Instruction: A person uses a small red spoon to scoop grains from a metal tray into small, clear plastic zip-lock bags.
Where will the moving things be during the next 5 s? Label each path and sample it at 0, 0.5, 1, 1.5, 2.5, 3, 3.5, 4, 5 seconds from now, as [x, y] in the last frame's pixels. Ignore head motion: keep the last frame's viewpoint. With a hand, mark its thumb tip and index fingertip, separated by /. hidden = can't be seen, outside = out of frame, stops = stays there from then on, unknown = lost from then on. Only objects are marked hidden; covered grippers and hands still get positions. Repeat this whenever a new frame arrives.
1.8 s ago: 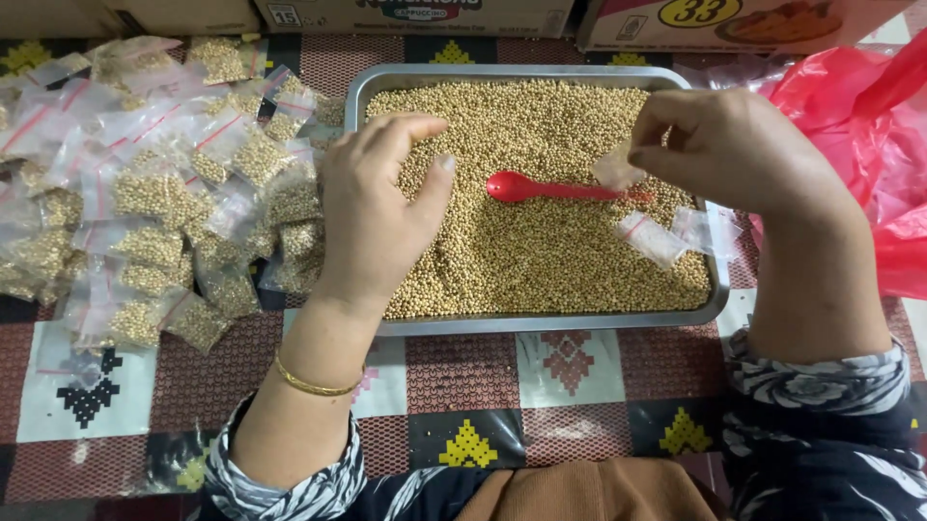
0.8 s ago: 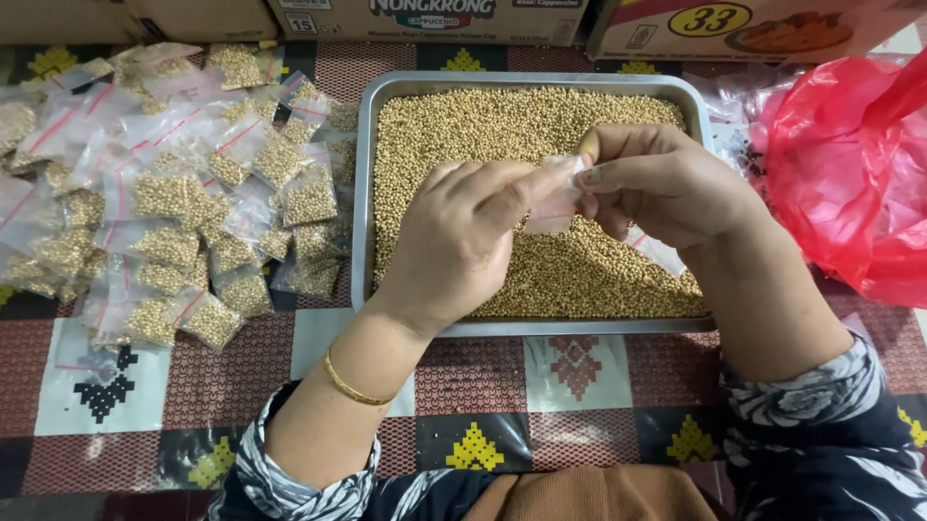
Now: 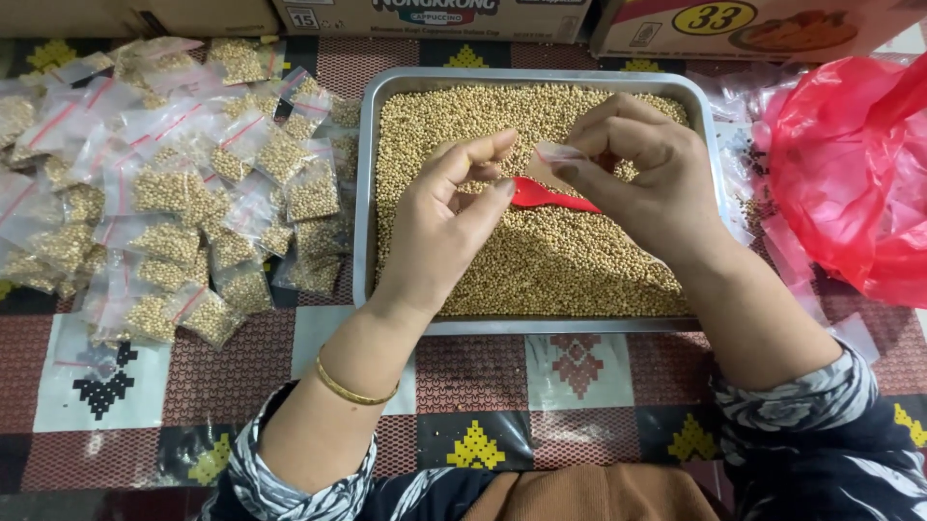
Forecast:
small red plastic spoon: [565, 201] [565, 201] [565, 201] [565, 201] [558, 169] [557, 214] [595, 156] [577, 169] [574, 203]
small clear zip-lock bag: [553, 166] [543, 181] [533, 213] [519, 202] [478, 160] [477, 159] [492, 184] [507, 194] [522, 186]
left hand: [512, 189]/[520, 141] [538, 204]/[533, 153] [517, 197]/[516, 189] [544, 227]/[538, 167] [496, 174]/[480, 141] [496, 173]/[477, 139] [510, 199]/[497, 152] [520, 210]/[515, 169] [509, 181]/[511, 182]
right hand: [560, 166]/[561, 153] [544, 191]/[568, 180] [552, 207]/[536, 177] [559, 193]/[553, 185] [581, 181]/[589, 171] [563, 228]/[547, 209] [616, 171]/[617, 153] [603, 165]/[608, 175] [535, 201]/[531, 171]

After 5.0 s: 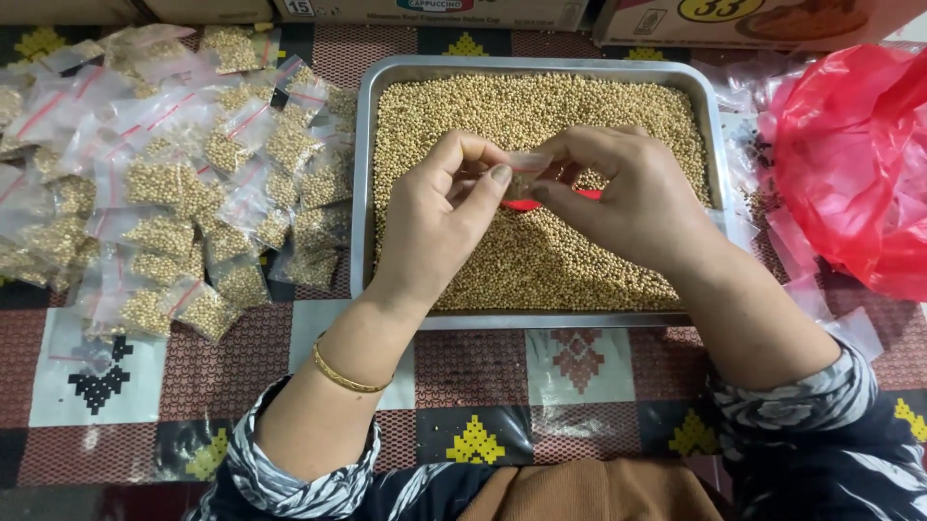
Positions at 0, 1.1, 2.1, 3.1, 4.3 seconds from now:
small clear zip-lock bag: [521, 177] [521, 185] hidden [267, 143] [267, 143]
small clear zip-lock bag: hidden hidden [674, 245] [550, 189] [537, 220]
left hand: [508, 171]/[511, 173] [527, 194]/[521, 187] [351, 108]/[333, 83] [534, 196]/[535, 169] [527, 194]/[525, 196]
right hand: [536, 192]/[531, 162] [543, 180]/[543, 174] [651, 228]/[681, 207] [561, 183]/[565, 180] [573, 189]/[550, 184]

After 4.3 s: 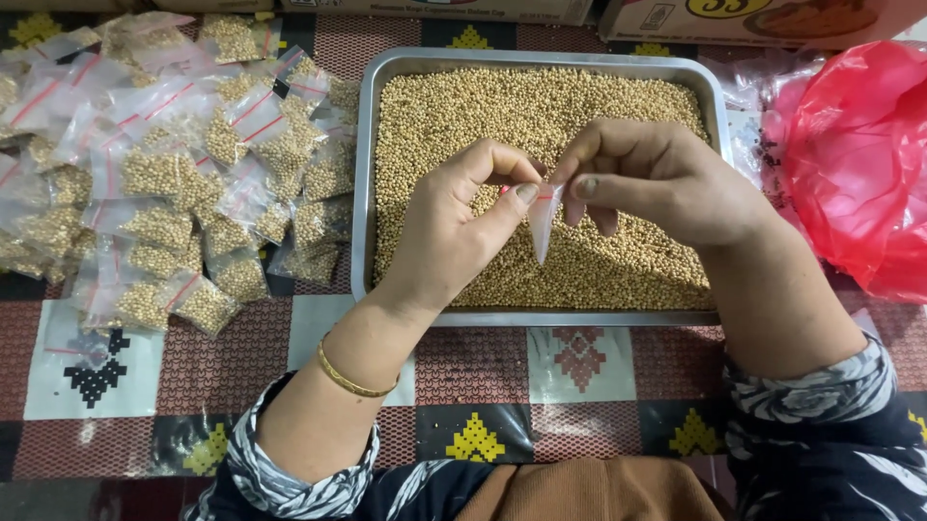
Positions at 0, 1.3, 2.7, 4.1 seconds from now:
small red plastic spoon: hidden [567, 171] [589, 147] [580, 187]
small clear zip-lock bag: [543, 217] [482, 145] [501, 182] [521, 174]
left hand: [535, 190]/[532, 192] [505, 162]/[489, 122] [528, 192]/[521, 157] [512, 169]/[515, 171]
right hand: [581, 186]/[558, 181] [586, 178]/[597, 162] [618, 140]/[639, 143] [545, 179]/[539, 161]

